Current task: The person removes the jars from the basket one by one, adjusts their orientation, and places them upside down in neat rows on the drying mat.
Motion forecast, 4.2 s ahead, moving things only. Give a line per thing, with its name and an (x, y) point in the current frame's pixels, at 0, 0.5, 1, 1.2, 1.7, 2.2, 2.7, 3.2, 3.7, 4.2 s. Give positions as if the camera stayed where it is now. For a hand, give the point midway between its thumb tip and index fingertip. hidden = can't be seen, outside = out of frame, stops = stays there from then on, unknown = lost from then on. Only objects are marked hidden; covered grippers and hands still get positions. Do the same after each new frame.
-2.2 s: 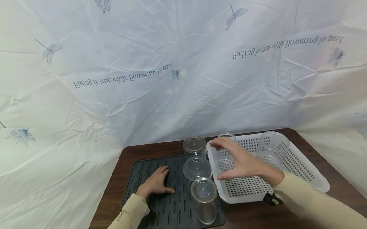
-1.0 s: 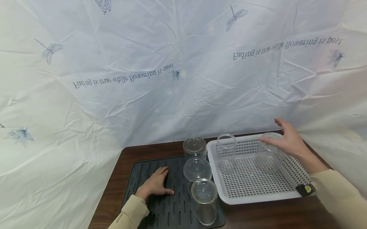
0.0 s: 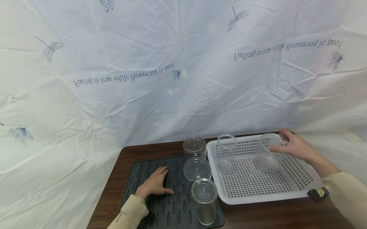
wide clear plastic jar: (270, 153) (270, 153) (267, 153) (265, 152) (266, 153) (266, 153) (265, 150) (261, 145) (256, 140) (242, 134)
right hand: (278, 140) (277, 144) (274, 147) (273, 148) (272, 147) (272, 146) (266, 143) (262, 137) (254, 133) (238, 131)

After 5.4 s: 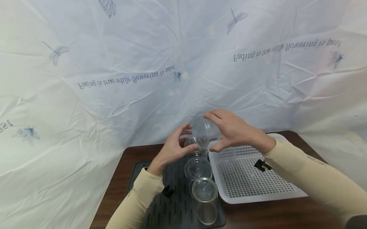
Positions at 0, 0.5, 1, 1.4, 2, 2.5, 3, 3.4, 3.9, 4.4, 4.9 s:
wide clear plastic jar: (210, 132) (205, 133) (204, 133) (204, 133) (203, 130) stops
left hand: (195, 134) (197, 131) (195, 130) (195, 130) (193, 129) (191, 129) (189, 128) (188, 128) (188, 128) (187, 128) (184, 128)
right hand: (208, 134) (203, 136) (198, 137) (198, 137) (202, 127) (219, 113) (222, 117) (222, 120) stops

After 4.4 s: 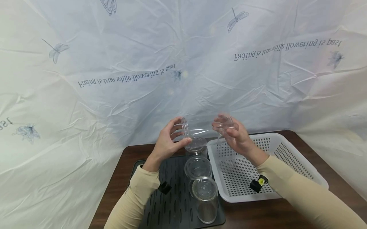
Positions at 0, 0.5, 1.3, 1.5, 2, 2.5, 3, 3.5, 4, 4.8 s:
wide clear plastic jar: (207, 126) (205, 126) (199, 126) (196, 126) (187, 130) (179, 136) (175, 143) (173, 149) (173, 155) (175, 161)
left hand: (188, 128) (185, 127) (175, 142) (173, 145) (168, 156) (167, 164) (168, 169) (167, 172) (167, 174) (166, 176)
right hand: (223, 123) (222, 122) (215, 116) (213, 115) (201, 117) (186, 124) (177, 132) (172, 139) (169, 145) (169, 153)

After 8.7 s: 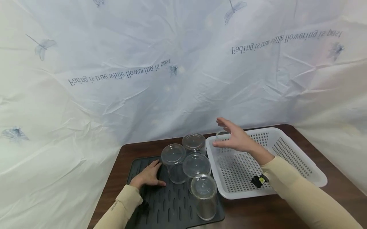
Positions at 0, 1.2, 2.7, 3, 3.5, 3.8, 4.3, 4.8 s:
tall narrow clear plastic jar: (226, 149) (226, 149) (226, 149) (227, 149) (227, 149) (228, 147) (234, 143) (236, 139)
right hand: (217, 130) (230, 133) (225, 148) (225, 148) (225, 148) (228, 146) (233, 139) (233, 135)

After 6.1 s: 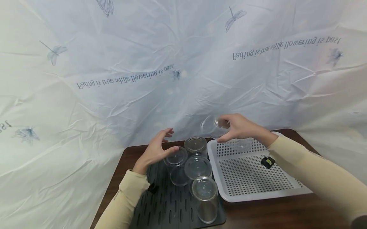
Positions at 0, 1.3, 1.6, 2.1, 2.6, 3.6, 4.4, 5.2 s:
tall narrow clear plastic jar: (227, 134) (210, 133) (205, 134) (208, 131) (206, 128) (203, 127) (205, 128) (196, 143)
left hand: (177, 138) (192, 131) (195, 133) (191, 133) (189, 131) (188, 131) (181, 128) (170, 130)
right hand: (219, 135) (204, 137) (201, 138) (207, 118) (223, 108) (221, 118) (222, 116) (210, 128)

